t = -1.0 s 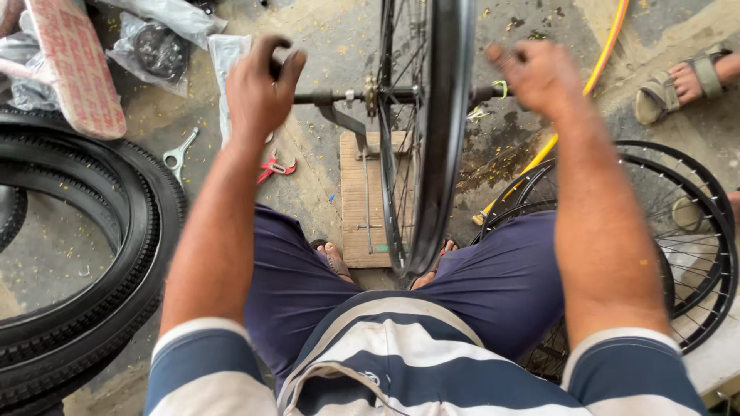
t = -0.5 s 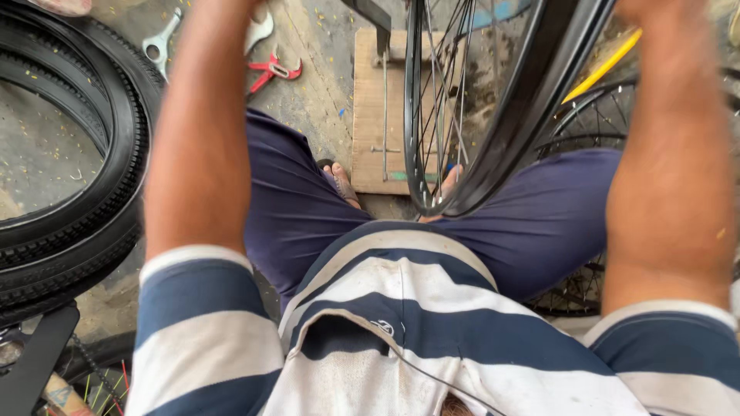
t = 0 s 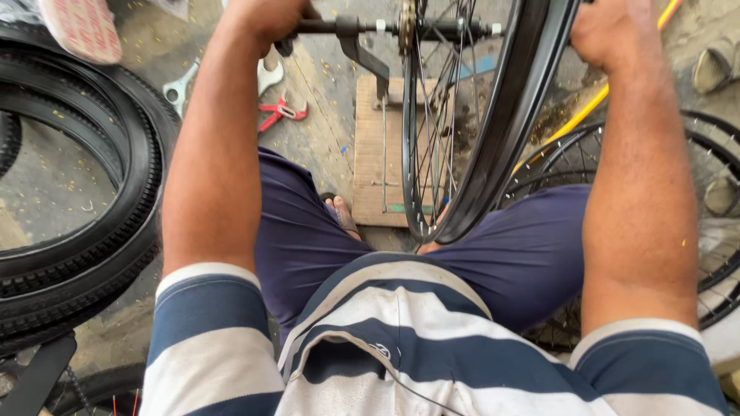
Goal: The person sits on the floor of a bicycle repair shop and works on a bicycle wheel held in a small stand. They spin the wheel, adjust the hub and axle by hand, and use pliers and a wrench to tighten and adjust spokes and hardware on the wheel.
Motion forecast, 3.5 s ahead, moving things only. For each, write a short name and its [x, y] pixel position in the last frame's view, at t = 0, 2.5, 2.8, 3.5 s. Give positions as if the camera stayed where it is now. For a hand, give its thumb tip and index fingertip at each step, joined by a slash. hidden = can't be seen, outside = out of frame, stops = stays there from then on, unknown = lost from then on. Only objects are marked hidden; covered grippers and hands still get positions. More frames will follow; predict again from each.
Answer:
black spoked bicycle wheel with sprocket: [474, 64] [474, 64] [474, 64] [490, 51]

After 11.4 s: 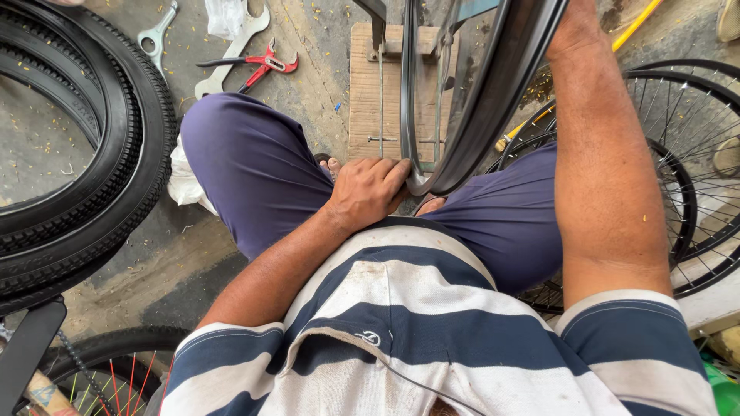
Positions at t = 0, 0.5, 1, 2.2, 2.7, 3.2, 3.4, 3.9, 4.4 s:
black spoked bicycle wheel with sprocket: [468, 58] [469, 45] [500, 169] stops
red-handled combination pliers: hidden hidden hidden [493, 320] [498, 323] [469, 338] [465, 340] [565, 346] [611, 280]
left hand: [406, 189]/[407, 161] [405, 187]/[408, 156] [387, 125]/[391, 110] unknown

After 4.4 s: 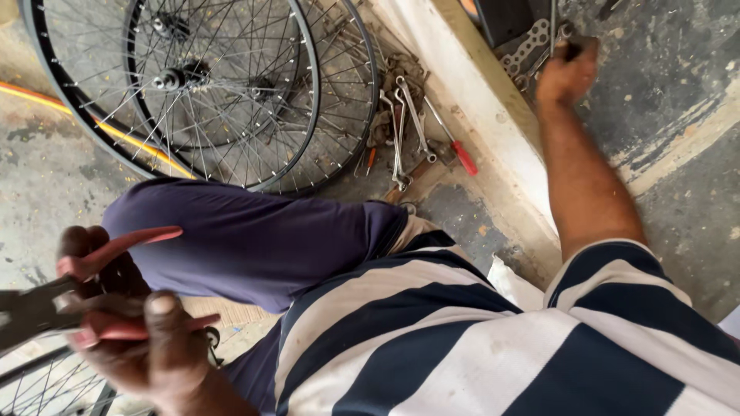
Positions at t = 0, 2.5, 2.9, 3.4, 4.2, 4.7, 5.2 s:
red-handled combination pliers: [87, 298] outside [135, 371] [110, 377] [123, 378] [119, 383] [115, 381]
silver open-ended wrench: hidden hidden [95, 234] [114, 229] [32, 367] [44, 368] [2, 380]
left hand: [142, 305]/[131, 291] outside [136, 365]/[137, 366] [113, 371]/[114, 375] [132, 364]/[105, 372] [131, 370]/[104, 378] [130, 367]/[101, 378]

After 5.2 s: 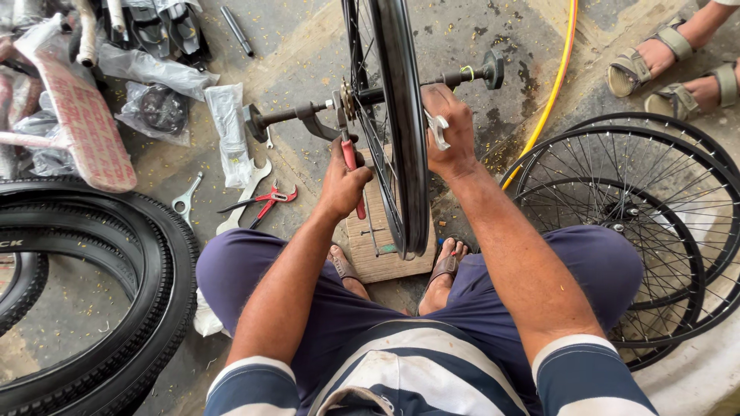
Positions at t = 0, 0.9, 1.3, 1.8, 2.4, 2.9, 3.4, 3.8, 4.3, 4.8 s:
black spoked bicycle wheel with sprocket: [387, 102] [398, 125] [397, 127] [401, 214] [402, 142] [419, 92] [427, 87] [416, 96] [417, 92] [418, 88]
red-handled combination pliers: [349, 153] [343, 233] [317, 230] [319, 278] [350, 267] [312, 216] [325, 210] [326, 211] [337, 216] [346, 209]
silver open-ended wrench: [434, 125] [452, 246] [446, 240] [412, 247] [453, 227] [437, 265] [473, 258] [440, 275] [432, 274] [444, 267]
left hand: [367, 171]/[352, 140] [375, 239]/[353, 211] [344, 230]/[326, 213] [350, 280]/[328, 255] [380, 278]/[358, 242] [331, 210]/[318, 196] [344, 210]/[335, 199] [344, 214]/[335, 202] [358, 221]/[337, 196] [369, 212]/[355, 206]
right hand: [415, 109]/[413, 99] [414, 249]/[432, 224] [412, 239]/[423, 232] [394, 264]/[415, 247] [411, 235]/[430, 222] [440, 257]/[433, 248] [450, 256]/[452, 246] [430, 269]/[424, 241] [430, 263]/[421, 244] [436, 257]/[430, 245]

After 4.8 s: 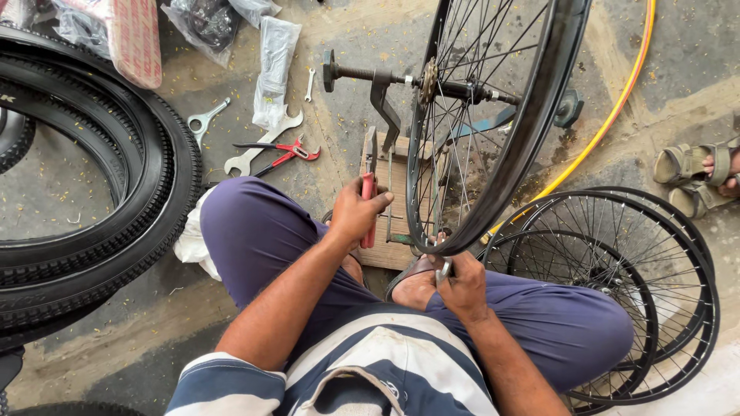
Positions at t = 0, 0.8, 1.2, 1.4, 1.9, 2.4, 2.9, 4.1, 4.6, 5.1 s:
red-handled combination pliers: [369, 185] [519, 302] [532, 303] [514, 297] [498, 289] [490, 284] [490, 280] [491, 278] [489, 277] [484, 280]
silver open-ended wrench: [444, 270] [556, 333] [555, 324] [537, 318] [520, 306] [513, 301] [515, 297] [516, 293] [512, 293] [507, 295]
left hand: [391, 196]/[377, 185] [435, 216]/[442, 214] [407, 87]/[394, 73] [410, 94]/[399, 62] [413, 93]/[402, 82] [414, 88]/[408, 76] [408, 111]/[409, 75] [413, 106]/[401, 72] [409, 115]/[399, 72] [416, 92]/[414, 71]
right hand: [440, 260]/[439, 246] [519, 310]/[507, 281] [533, 306]/[523, 289] [516, 302]/[506, 289] [497, 289]/[487, 279] [489, 285]/[479, 276] [490, 280]/[483, 272] [494, 278]/[483, 271] [491, 278]/[482, 269] [485, 279]/[476, 273]

